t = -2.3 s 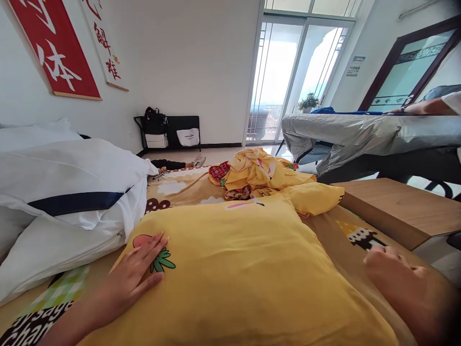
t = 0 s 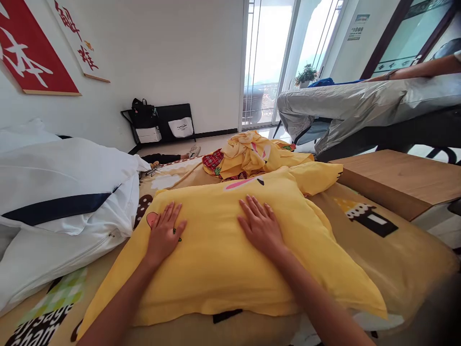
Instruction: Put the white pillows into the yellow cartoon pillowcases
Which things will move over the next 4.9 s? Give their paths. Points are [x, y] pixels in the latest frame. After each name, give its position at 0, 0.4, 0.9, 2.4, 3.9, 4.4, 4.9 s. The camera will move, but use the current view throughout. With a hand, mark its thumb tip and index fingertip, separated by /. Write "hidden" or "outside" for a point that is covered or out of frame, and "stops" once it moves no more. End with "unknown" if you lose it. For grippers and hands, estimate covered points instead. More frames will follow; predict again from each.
pillow in yellow cartoon pillowcase: [223, 245] [228, 249] [228, 248] [230, 241] [229, 247] [214, 243] [209, 244]
left hand: [185, 223]/[182, 205] [134, 285]/[132, 260] [188, 254]/[192, 230] [241, 244]/[245, 223] [126, 234]/[131, 250] unknown
right hand: [241, 219]/[241, 202] [310, 246]/[310, 228] [255, 307]/[257, 317] [255, 258]/[248, 247] [334, 230]/[339, 242] [323, 190]/[323, 203] [186, 211]/[188, 196]

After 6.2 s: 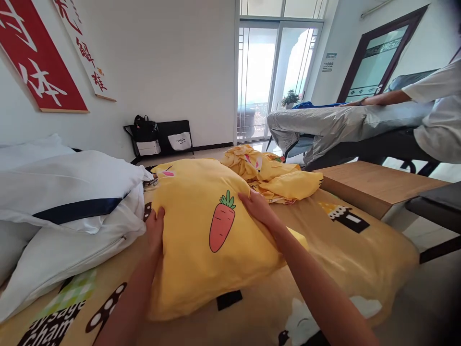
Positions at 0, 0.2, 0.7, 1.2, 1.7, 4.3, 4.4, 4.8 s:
pillow in yellow cartoon pillowcase: [205, 231] [209, 225] [211, 224] [211, 231] [209, 226] [254, 201] [254, 205] [250, 222]
left hand: [164, 209]/[164, 210] [182, 240]/[172, 228] [174, 272]/[168, 260] [158, 290]/[156, 285] [210, 243]/[210, 224] [138, 189]/[145, 179] unknown
right hand: [240, 198]/[239, 196] [238, 226]/[237, 213] [268, 232]/[273, 235] [279, 238]/[280, 243] [214, 239]/[213, 222] unknown

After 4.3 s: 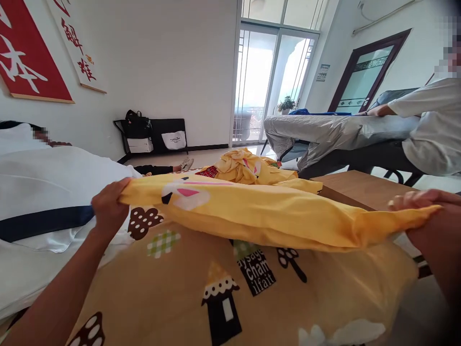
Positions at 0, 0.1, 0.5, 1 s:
pillow in yellow cartoon pillowcase: [256, 211] [255, 216] [252, 237] [246, 272]

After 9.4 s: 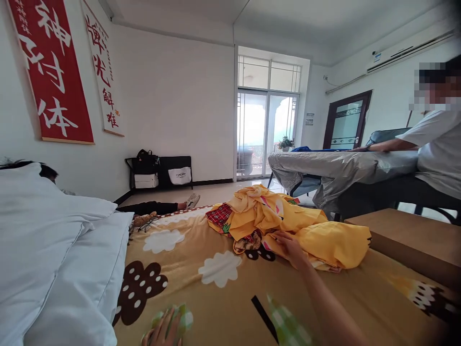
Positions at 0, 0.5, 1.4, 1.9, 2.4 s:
empty yellow cartoon pillowcase: [264, 207] [262, 210] [435, 265] [291, 276] [259, 333]
left hand: [172, 339]/[180, 313] [176, 339]/[180, 314] [291, 329]/[280, 312] outside/[173, 342] [189, 326]/[186, 307]
right hand: [275, 231]/[275, 233] [267, 209]/[266, 213] unknown

